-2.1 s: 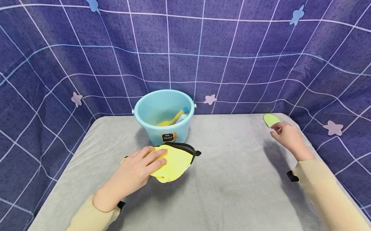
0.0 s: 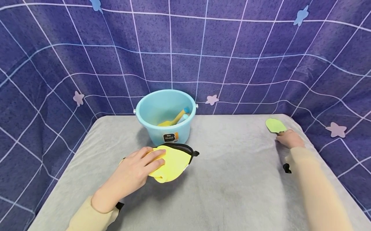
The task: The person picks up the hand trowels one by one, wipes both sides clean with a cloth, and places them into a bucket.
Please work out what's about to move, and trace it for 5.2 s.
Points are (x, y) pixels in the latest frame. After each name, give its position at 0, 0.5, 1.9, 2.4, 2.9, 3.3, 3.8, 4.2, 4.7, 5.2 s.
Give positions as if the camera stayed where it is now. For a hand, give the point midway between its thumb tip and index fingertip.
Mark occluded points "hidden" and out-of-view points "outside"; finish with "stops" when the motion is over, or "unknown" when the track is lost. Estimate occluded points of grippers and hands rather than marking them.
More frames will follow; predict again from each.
yellow and gray cloth: (167, 162) (167, 161) (165, 158) (166, 153) (169, 149) (173, 146) (182, 144) (185, 144) (186, 148) (186, 150)
light green trowel with wooden handle: (281, 131) (285, 132) (262, 132) (250, 134) (235, 139) (225, 145) (213, 153) (209, 155) (213, 155) (214, 158)
left hand: (152, 163) (152, 162) (149, 159) (148, 156) (149, 152) (155, 147) (166, 143) (174, 144) (181, 148) (184, 153)
right hand: (278, 138) (284, 139) (269, 139) (260, 141) (247, 145) (238, 151) (227, 156) (222, 157) (222, 157) (222, 160)

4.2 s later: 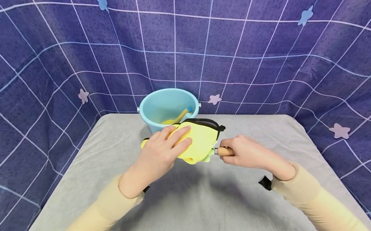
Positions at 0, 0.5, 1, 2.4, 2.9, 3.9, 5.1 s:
yellow and gray cloth: (188, 142) (189, 145) (189, 148) (176, 152) (169, 152) (152, 149) (188, 147)
light green trowel with wooden handle: (212, 152) (216, 152) (217, 155) (218, 157) (220, 157) (220, 158) (213, 159)
left hand: (177, 141) (184, 145) (187, 151) (170, 154) (163, 155) (145, 150) (189, 145)
right hand: (224, 156) (224, 155) (224, 158) (228, 162) (231, 163) (233, 164) (224, 164)

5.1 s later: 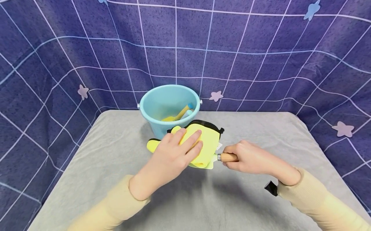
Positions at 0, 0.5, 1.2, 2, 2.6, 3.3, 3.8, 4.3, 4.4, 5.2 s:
yellow and gray cloth: (189, 145) (194, 149) (193, 152) (183, 153) (172, 153) (163, 153) (157, 147) (166, 140) (170, 140) (187, 146)
light green trowel with wooden handle: (214, 157) (221, 156) (219, 159) (217, 160) (219, 160) (217, 157) (218, 157) (217, 158) (217, 158) (214, 157)
left hand: (191, 143) (193, 150) (193, 155) (180, 156) (168, 154) (160, 152) (152, 147) (162, 140) (167, 139) (189, 144)

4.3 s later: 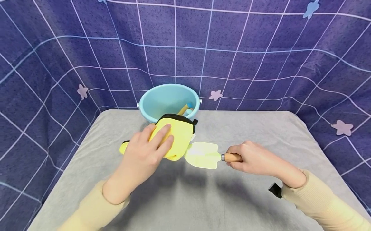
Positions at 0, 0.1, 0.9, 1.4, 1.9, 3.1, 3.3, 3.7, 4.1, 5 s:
yellow and gray cloth: (166, 139) (169, 138) (187, 145) (191, 148) (191, 152) (187, 154) (185, 154) (179, 153) (174, 154) (173, 163)
left hand: (162, 139) (166, 138) (188, 143) (192, 150) (191, 157) (186, 158) (184, 157) (176, 155) (171, 157) (171, 152)

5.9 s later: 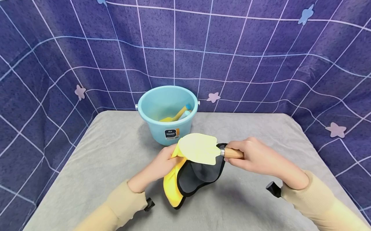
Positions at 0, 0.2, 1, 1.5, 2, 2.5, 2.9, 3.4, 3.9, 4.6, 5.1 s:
yellow and gray cloth: (190, 169) (196, 168) (197, 168) (192, 170) (184, 168) (178, 168) (171, 167) (163, 165) (156, 161) (167, 166) (179, 164)
light green trowel with wooden handle: (214, 151) (211, 153) (208, 155) (210, 157) (212, 157) (216, 157) (217, 157) (221, 156) (224, 154) (222, 151) (215, 151)
left hand: (182, 155) (186, 150) (188, 151) (184, 154) (177, 155) (171, 155) (164, 155) (154, 153) (145, 149) (161, 153) (173, 150)
right hand: (225, 159) (222, 160) (224, 160) (223, 162) (226, 162) (230, 163) (231, 163) (235, 162) (234, 161) (234, 159) (227, 157)

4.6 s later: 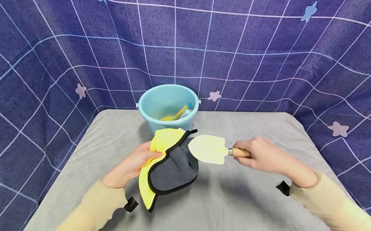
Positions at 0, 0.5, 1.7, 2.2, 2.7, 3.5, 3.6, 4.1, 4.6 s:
yellow and gray cloth: (168, 165) (179, 163) (181, 159) (172, 161) (161, 163) (152, 161) (150, 161) (155, 160) (164, 162)
light green trowel with wooden handle: (223, 151) (216, 150) (213, 154) (216, 156) (219, 156) (221, 157) (222, 157) (223, 154) (221, 153)
left hand: (162, 152) (174, 149) (174, 145) (165, 148) (153, 149) (141, 149) (140, 149) (145, 150) (156, 151)
right hand: (235, 158) (228, 156) (226, 160) (230, 162) (231, 162) (233, 162) stops

